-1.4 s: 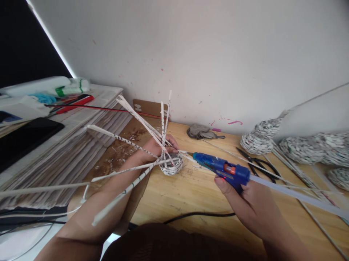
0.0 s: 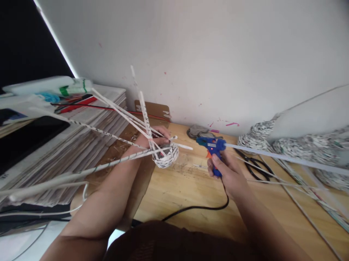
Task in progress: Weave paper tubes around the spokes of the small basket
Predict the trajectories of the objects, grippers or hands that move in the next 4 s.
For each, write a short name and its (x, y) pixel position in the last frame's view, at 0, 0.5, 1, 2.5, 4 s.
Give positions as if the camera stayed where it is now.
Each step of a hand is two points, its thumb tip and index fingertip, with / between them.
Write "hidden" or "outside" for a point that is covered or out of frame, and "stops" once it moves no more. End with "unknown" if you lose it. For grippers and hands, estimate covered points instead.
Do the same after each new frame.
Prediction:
small woven paper basket with spokes: (165, 155) (163, 165) (165, 166) (171, 171) (175, 176)
blue hot glue gun: (214, 148) (173, 133) hidden (161, 140) (161, 140)
long rolled paper tube: (264, 182) (264, 182) (264, 182) (272, 173) (253, 177)
left hand: (171, 143)/(168, 141) (169, 151)/(168, 150) (173, 153)/(171, 151) (181, 159)/(179, 157) (186, 166)/(186, 164)
right hand: (213, 155)/(211, 157) (171, 135)/(168, 144) unknown

